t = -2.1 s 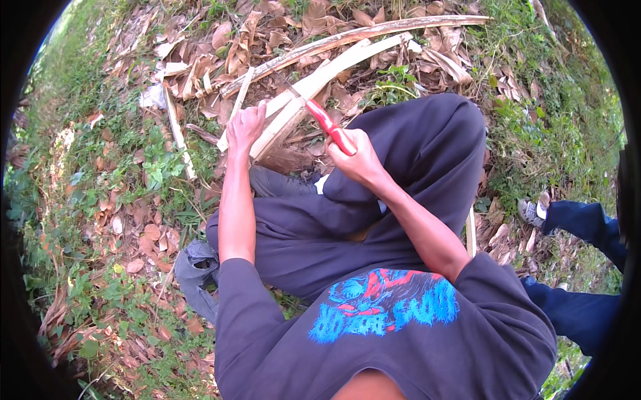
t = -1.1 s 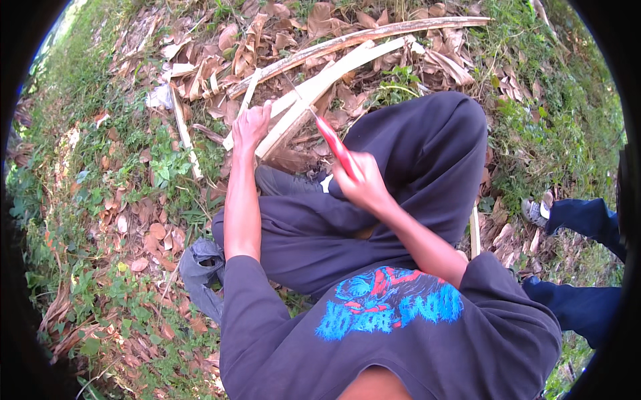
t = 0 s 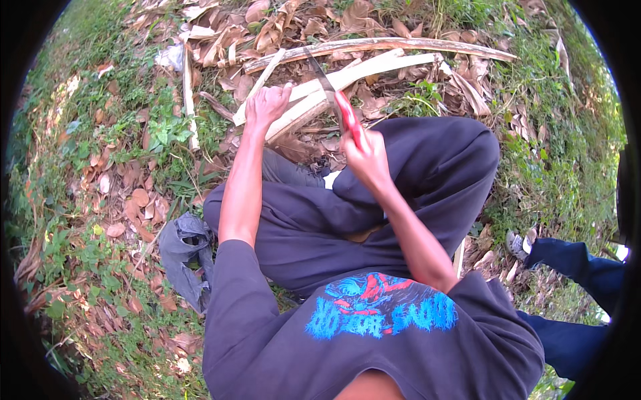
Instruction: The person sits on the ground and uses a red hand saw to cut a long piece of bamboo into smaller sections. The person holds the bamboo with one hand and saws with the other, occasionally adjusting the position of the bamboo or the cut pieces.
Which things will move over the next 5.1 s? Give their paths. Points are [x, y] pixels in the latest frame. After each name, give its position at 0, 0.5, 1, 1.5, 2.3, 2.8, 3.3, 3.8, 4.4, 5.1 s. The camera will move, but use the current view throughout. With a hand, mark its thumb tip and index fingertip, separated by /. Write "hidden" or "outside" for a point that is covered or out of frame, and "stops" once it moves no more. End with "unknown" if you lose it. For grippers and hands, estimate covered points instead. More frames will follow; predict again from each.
red-handled hand saw: [339, 101] [343, 116] [345, 129] [336, 113] [334, 98] [340, 104] [353, 142] [348, 137] [349, 137] [342, 107]
notched, folded bamboo strip: [295, 93] [298, 94] [301, 94] [301, 91] [306, 87] stops
right hand: [347, 143]/[349, 154] [355, 152]/[354, 163] [354, 157]/[352, 167] [355, 154]/[354, 165] [351, 144]/[351, 152] [361, 163]/[359, 174] [362, 180]/[360, 189] [357, 174]/[355, 184] [364, 178]/[360, 185] [358, 151]/[357, 162]

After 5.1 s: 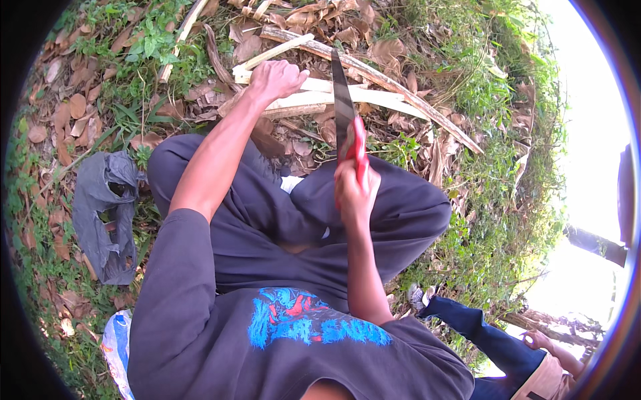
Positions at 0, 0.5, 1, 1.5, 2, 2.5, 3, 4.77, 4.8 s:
red-handled hand saw: [348, 125] [341, 132] [446, 216] [492, 331] [507, 296] [345, 152] [346, 156] [323, 167] [321, 169]
notched, folded bamboo strip: [311, 84] [307, 83] [309, 73] [322, 64] [306, 77] [287, 88] [288, 84] [285, 88] [284, 91]
left hand: [304, 75]/[285, 84] [305, 71]/[285, 80] [305, 76]/[282, 64] [297, 65]/[279, 46] [308, 87]/[281, 72] [279, 76]/[263, 85] [278, 72]/[264, 80] stops
right hand: [340, 171]/[334, 181] [332, 176]/[326, 181] [435, 281]/[424, 281] [462, 362]/[459, 357] [450, 357]/[442, 349] [327, 206]/[318, 206] [327, 214]/[319, 213] [306, 210]/[304, 211] [309, 200]/[307, 201]

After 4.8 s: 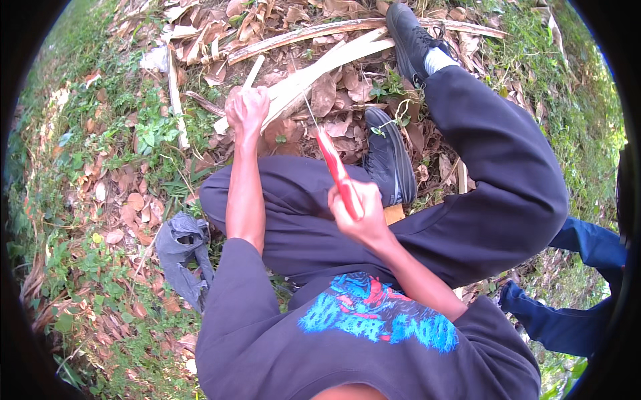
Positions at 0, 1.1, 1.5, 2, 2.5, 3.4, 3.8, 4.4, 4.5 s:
red-handled hand saw: [324, 140] [341, 126] [320, 133] [318, 103] [337, 146] [326, 146] [330, 112] [308, 131] [305, 139]
right hand: [328, 173]/[328, 175] [342, 175]/[344, 184] [329, 176]/[327, 177] [324, 156]/[326, 160] [336, 182]/[334, 176] [325, 183]/[328, 184] [336, 162]/[339, 168] [319, 190]/[321, 194] [305, 197]/[309, 199]

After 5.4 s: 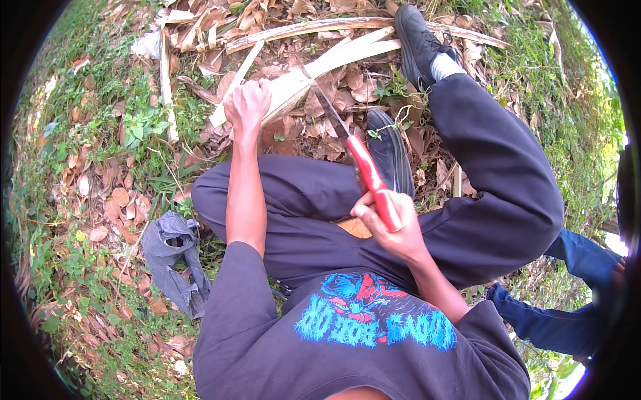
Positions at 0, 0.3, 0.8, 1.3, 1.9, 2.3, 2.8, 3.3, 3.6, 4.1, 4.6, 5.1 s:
red-handled hand saw: [352, 143] [343, 148] [327, 127] [337, 124] [334, 141] [400, 116] [324, 12] [341, 14] stops
notched, folded bamboo strip: [279, 87] [281, 87] [284, 89] [285, 89] [279, 89] [278, 82] [266, 91] [202, 112] [156, 139] [143, 192] [166, 250] [165, 228]
plain bamboo slat: hidden hidden hidden hidden hidden hidden hidden hidden hidden hidden [248, 86] outside
left hand: [260, 80]/[254, 95] [265, 78]/[257, 94] [263, 81]/[260, 99] [264, 82]/[259, 97] [261, 82]/[256, 95] [261, 77]/[252, 91] [280, 96]/[252, 97] [206, 116]/[178, 127] [159, 141]/[139, 162] [183, 170]/[150, 168] [188, 187]/[168, 172] [137, 141]/[134, 140]
right hand: [355, 211]/[354, 206] [347, 212]/[360, 222] [342, 183]/[347, 195] [337, 184]/[346, 195] [334, 172]/[342, 182] [397, 174]/[403, 188] [310, 38]/[323, 23] [271, 89]/[286, 61] [221, 104]/[257, 84] [235, 128]/[283, 88] [260, 130]/[293, 103] outside

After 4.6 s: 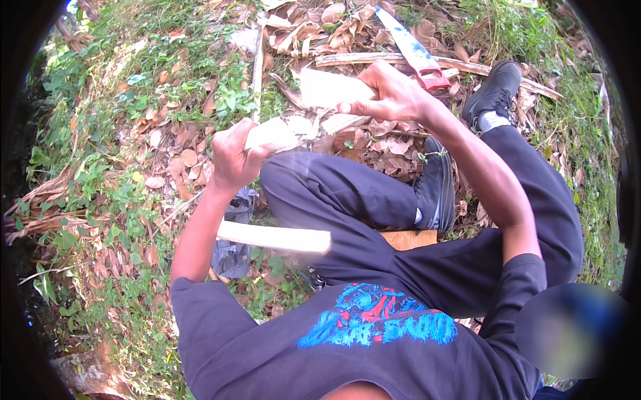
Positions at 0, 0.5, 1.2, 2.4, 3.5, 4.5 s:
notched, folded bamboo strip: [235, 185] [238, 174] [302, 114] [302, 114] hidden hidden
plain bamboo slat: [335, 90] [493, 30] [580, 80] [521, 132] stops
left hand: [276, 141]/[259, 131] [240, 99]/[232, 102] [285, 65]/[273, 71] [547, 16]/[543, 17] unknown
right hand: [344, 115]/[369, 107] outside unknown

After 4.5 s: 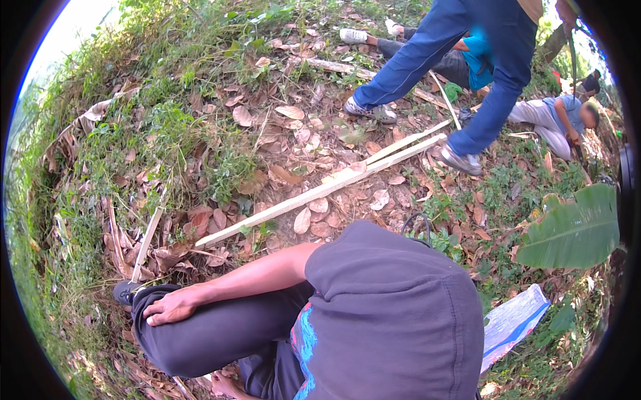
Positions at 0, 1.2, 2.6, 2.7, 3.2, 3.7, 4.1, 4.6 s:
left hand: [217, 371]/[222, 373] [226, 361]/[232, 363] outside outside outside outside outside outside
right hand: [150, 324]/[146, 313] [144, 327]/[149, 328] [155, 344]/[140, 331] [159, 339]/[144, 327] [128, 288]/[126, 290] [120, 382]/[121, 381] [117, 375]/[112, 373] [114, 369]/[114, 368]

